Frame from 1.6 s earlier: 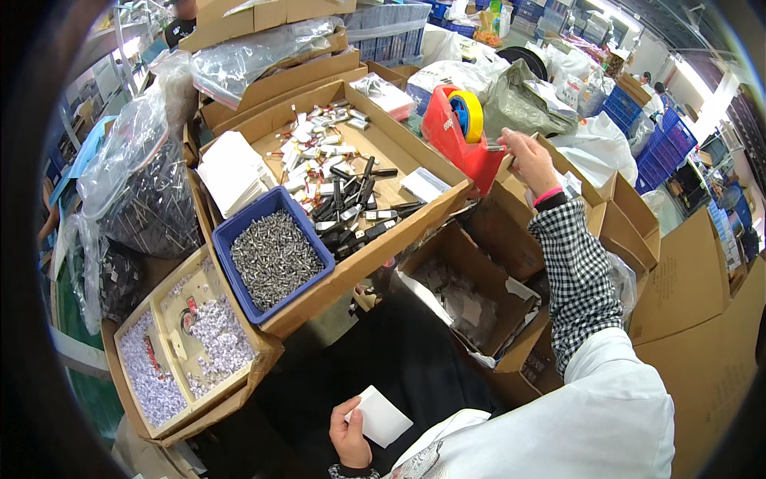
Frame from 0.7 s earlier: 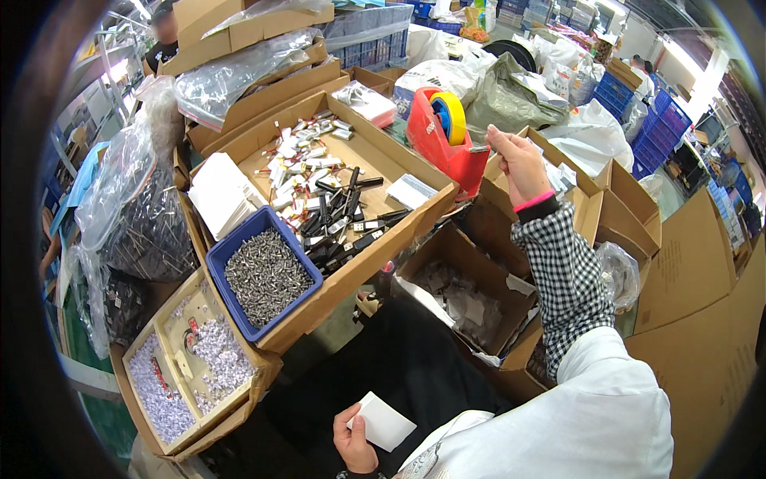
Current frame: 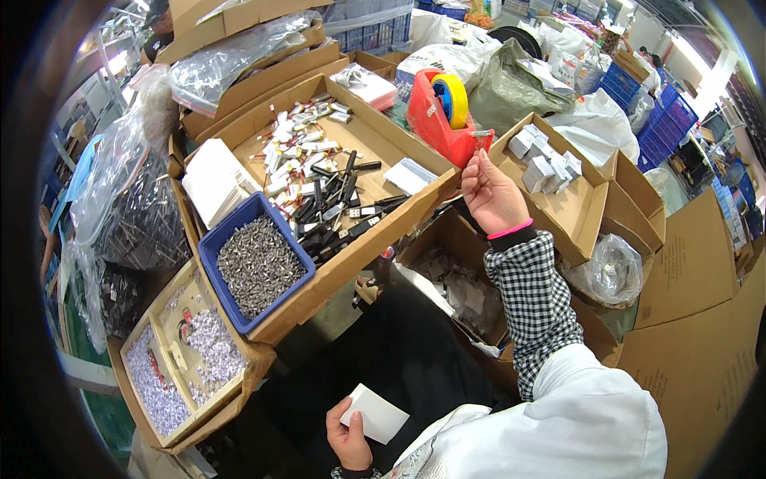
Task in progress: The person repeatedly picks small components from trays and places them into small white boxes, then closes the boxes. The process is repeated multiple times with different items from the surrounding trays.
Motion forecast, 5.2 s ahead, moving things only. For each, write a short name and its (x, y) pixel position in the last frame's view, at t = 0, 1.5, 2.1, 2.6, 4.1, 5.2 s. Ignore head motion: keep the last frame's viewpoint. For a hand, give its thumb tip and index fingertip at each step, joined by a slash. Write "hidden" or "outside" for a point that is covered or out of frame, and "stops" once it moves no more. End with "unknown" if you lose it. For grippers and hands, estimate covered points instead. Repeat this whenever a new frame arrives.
small white cardboard box: (376, 414) (380, 413) (372, 395) hidden hidden hidden
small white cardboard box with flaps: (214, 180) (214, 180) (214, 180) (214, 180) (233, 305) (367, 432)
strip of clear tape: (479, 147) (365, 412) hidden hidden hidden hidden
left hand: (357, 413)/(349, 400) (368, 428)/(350, 408) (361, 418)/(349, 405) unknown
right hand: (488, 154)/(478, 154) (367, 414)/(360, 393) (379, 414)/(371, 396) (367, 429)/(355, 424) (289, 268)/(301, 278) (401, 442)/(384, 434)

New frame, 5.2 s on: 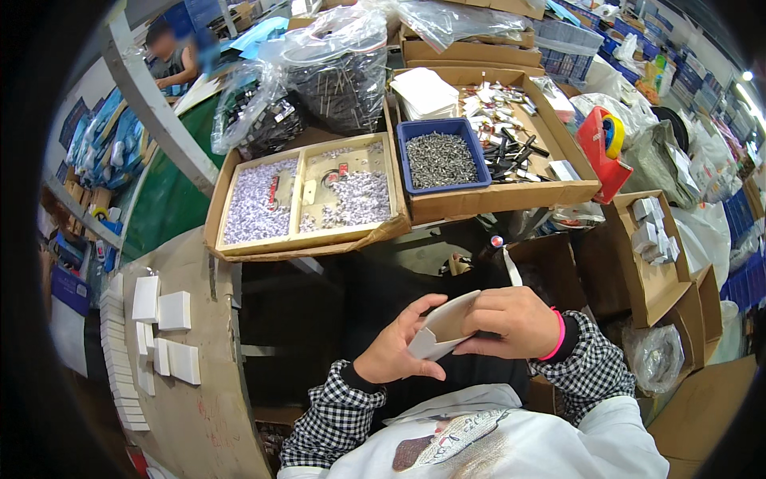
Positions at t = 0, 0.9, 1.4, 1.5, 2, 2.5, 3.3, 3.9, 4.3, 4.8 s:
small white cardboard box with flaps: (445, 326) (439, 328) (434, 320) (431, 323) (434, 327) (433, 326) (438, 334) (439, 338) (442, 340) (446, 343)
left hand: (444, 381)/(441, 298) (423, 343)/(415, 313) (420, 332)/(416, 307) (417, 332)/(416, 314) (419, 327)/(417, 319) (419, 322)/(421, 307) (453, 352)/(459, 304) (460, 357)/(455, 302) (438, 344)/(437, 314) (443, 350)/(440, 323)
right hand: (465, 349)/(464, 329) (463, 325)/(455, 304) (456, 320)/(455, 291) (456, 322)/(453, 297) (454, 314)/(454, 284) (457, 312)/(450, 305) (446, 319)/(433, 311) (450, 320)/(437, 310) (451, 331)/(444, 308) (473, 325)/(462, 321)

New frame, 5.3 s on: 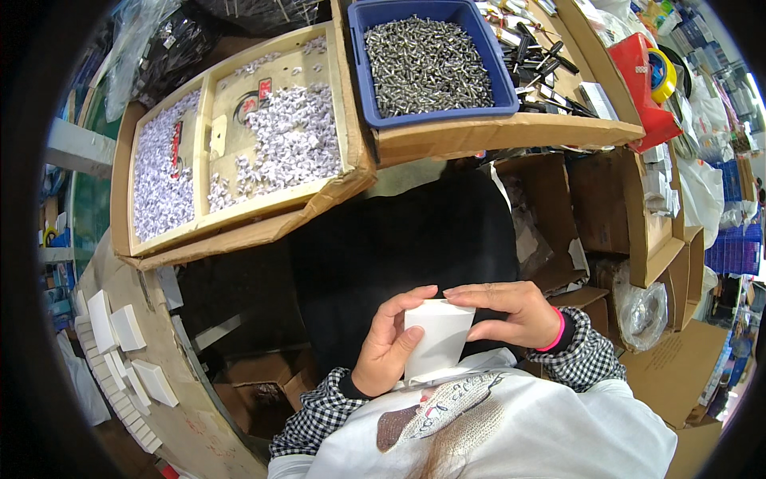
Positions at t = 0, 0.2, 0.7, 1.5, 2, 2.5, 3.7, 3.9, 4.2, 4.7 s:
small white cardboard box with flaps: (437, 336) (432, 336) (427, 335) (418, 321) (410, 321) (411, 321) (401, 317) stops
strip of clear tape: hidden hidden hidden hidden hidden (655, 111) (646, 132) (557, 183) (410, 291) (400, 291)
left hand: (422, 333)/(424, 300) (419, 332)/(419, 304) (428, 337)/(404, 285) (408, 311)/(393, 287) (388, 300)/(379, 281) (390, 299)/(380, 281) (381, 294)/(362, 276) (393, 309)/(375, 286) (405, 313)/(382, 288) (403, 323)/(384, 285)
right hand: (469, 332)/(454, 301) (457, 325)/(446, 298) (450, 330)/(442, 300) (441, 306)/(436, 285) (645, 160)/(648, 152) (666, 115)/(654, 114) (649, 144)/(640, 138) (562, 190)/(554, 189) (427, 287)/(422, 256) (411, 293)/(408, 272)

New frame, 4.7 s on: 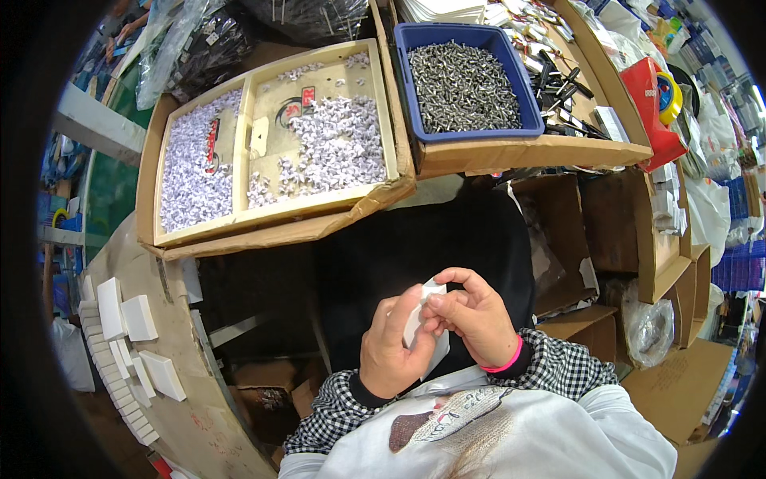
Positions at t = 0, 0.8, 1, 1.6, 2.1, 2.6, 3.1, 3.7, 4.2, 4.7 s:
small white cardboard box with flaps: (427, 326) (438, 312) (464, 320) (466, 309) (460, 300) (458, 293) (442, 289) (445, 297) (453, 316) (449, 312)
small flat grey packet: hidden hidden (609, 124) (599, 132) (626, 132) (597, 38) (585, 54) (559, 92) (478, 281) (474, 287)
small silver battery with wires: hidden hidden hidden hidden hidden hidden hidden (567, 112) (482, 292) (466, 297)
left hand: (426, 328)/(412, 290) (433, 311)/(421, 258) (449, 344)/(483, 288) (474, 345)/(469, 280) (464, 336)/(463, 274) (460, 333)/(468, 267) (448, 321)/(447, 264) (405, 287)/(458, 276) (413, 310)/(465, 292) (430, 317)/(456, 297)
right hand: (437, 298)/(433, 280) (434, 307)/(429, 282) (455, 297)/(449, 287) (608, 119)/(591, 108) (628, 133)/(629, 118) (604, 29)/(600, 24) (542, 42)/(542, 45) (599, 113)/(587, 78) (518, 283)/(497, 275) (500, 283)/(477, 270)

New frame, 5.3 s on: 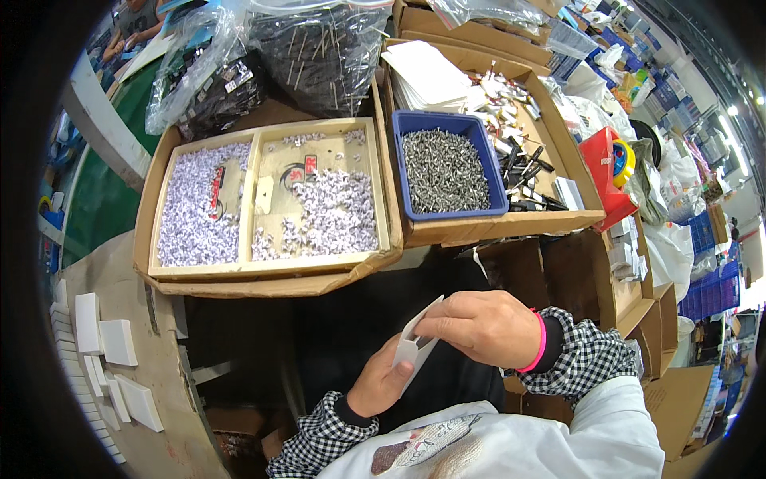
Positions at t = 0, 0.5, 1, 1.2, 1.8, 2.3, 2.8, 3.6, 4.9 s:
small white cardboard box with flaps: (414, 347) (402, 344) (394, 345) (392, 344) (384, 343) (388, 342) (413, 343) (428, 342) (409, 355)
pinch of small metal screws: hidden hidden (439, 176) (445, 172) (453, 166) (445, 180) (419, 338) hidden hidden
black stick-shaped component: hidden hidden hidden hidden hidden hidden hidden (522, 195) (398, 317)
left hand: (410, 362)/(420, 330) (395, 363)/(411, 323) (366, 360)/(400, 321) unknown
right hand: (443, 335)/(425, 327) (424, 355)/(401, 342) (445, 178)/(443, 169) (450, 174)/(450, 166) (460, 170)/(454, 161) (452, 182)/(449, 174) (449, 340)/(428, 328) (531, 200)/(532, 194) (422, 325)/(411, 305)

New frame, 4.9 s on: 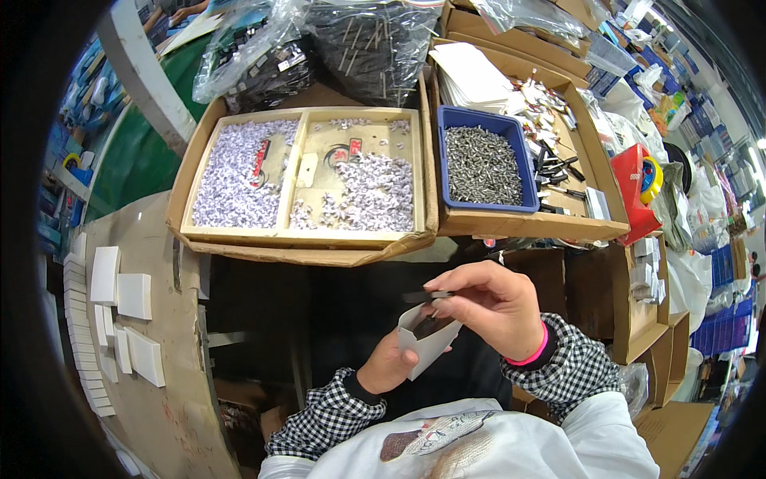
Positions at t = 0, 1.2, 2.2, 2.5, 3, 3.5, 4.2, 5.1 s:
small white cardboard box with flaps: (427, 339) (380, 315) (360, 314) (357, 313) (346, 312) (409, 334) (440, 350) (443, 360)
pinch of small white plastic clips: hidden (350, 167) (266, 171) (267, 169) (277, 182) hidden hidden hidden
left hand: (406, 351)/(441, 303) (349, 342)/(389, 293) (331, 338)/(371, 295) (328, 336)/(368, 294) (310, 332)/(364, 286) (416, 357)/(417, 315) (431, 356)/(418, 323) (427, 361)/(430, 349)
right hand: (446, 306)/(439, 286) (353, 166)/(355, 156) (266, 162)/(268, 155) (271, 163)/(272, 156) (275, 180)/(283, 178) (408, 324)/(406, 301) (464, 345)/(462, 325) (467, 348)/(461, 339)

